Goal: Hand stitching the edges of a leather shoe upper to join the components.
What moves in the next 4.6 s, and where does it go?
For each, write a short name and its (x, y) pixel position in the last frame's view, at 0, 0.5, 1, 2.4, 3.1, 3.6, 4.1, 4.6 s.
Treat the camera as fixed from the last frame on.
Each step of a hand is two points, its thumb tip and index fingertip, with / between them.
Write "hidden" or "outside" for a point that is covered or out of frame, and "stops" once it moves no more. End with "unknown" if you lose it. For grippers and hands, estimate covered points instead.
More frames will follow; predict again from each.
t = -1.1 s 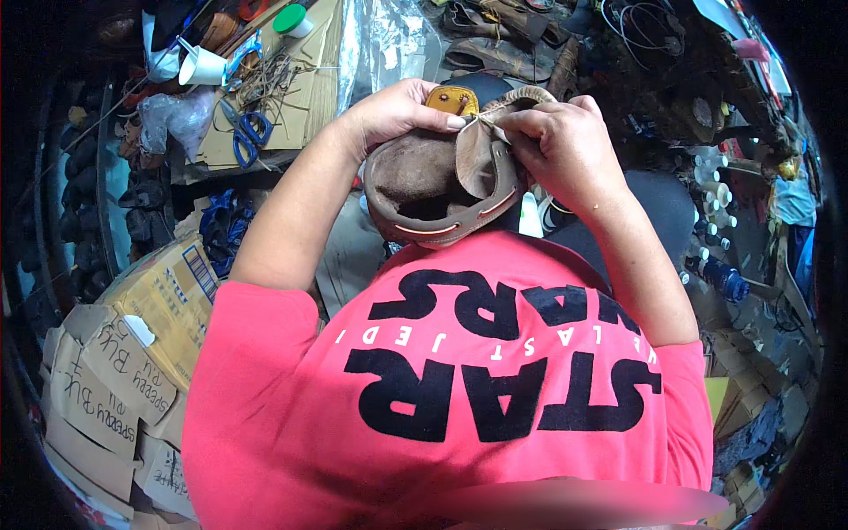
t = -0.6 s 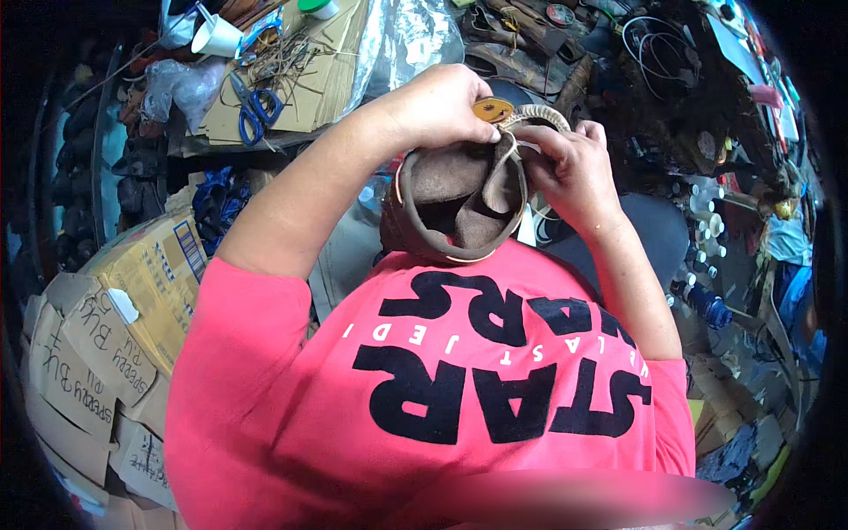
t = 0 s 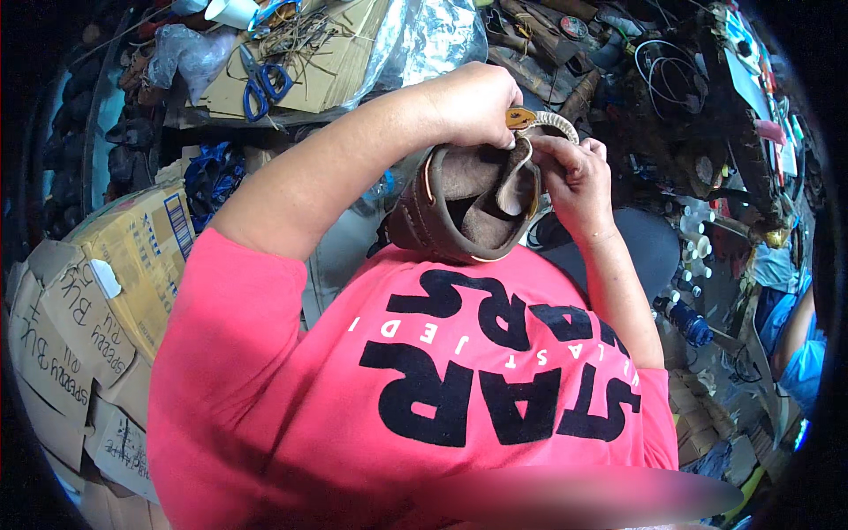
brown leather shoe upper: (477, 185) (483, 186) (484, 181) (501, 188) (505, 176) (476, 138) (506, 110) (503, 111)
left hand: (507, 143)/(502, 119) (497, 144)/(500, 127) (504, 143)/(506, 129) (511, 134)/(514, 116) (514, 128)/(512, 112) (481, 92)/(501, 91) (517, 106)/(566, 105) (528, 120)/(529, 106)
right hand: (542, 162)/(533, 147) (550, 171)/(525, 149) (555, 173)/(534, 154) (553, 139)/(550, 134) (562, 135)/(562, 134) (582, 149)/(580, 134) (559, 148)/(561, 135) (570, 146)/(561, 137)

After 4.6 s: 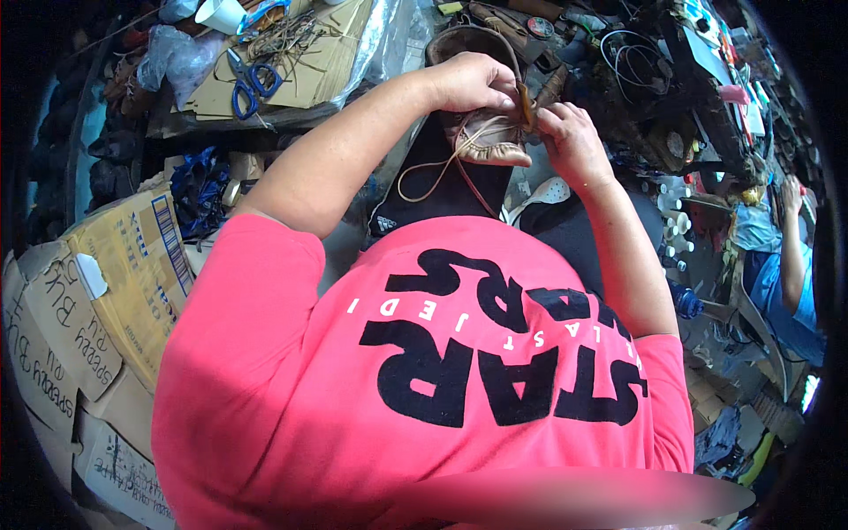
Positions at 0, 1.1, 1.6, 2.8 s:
brown leather shoe upper: (482, 103) (446, 119) (445, 108) (463, 122)
left hand: (507, 109)/(506, 97) (460, 127)/(474, 119) (481, 129)/(463, 118) (491, 150)/(499, 137)
right hand: (547, 131)/(539, 123) (527, 154)/(519, 147) (517, 141)/(502, 133) (533, 159)/(519, 152)

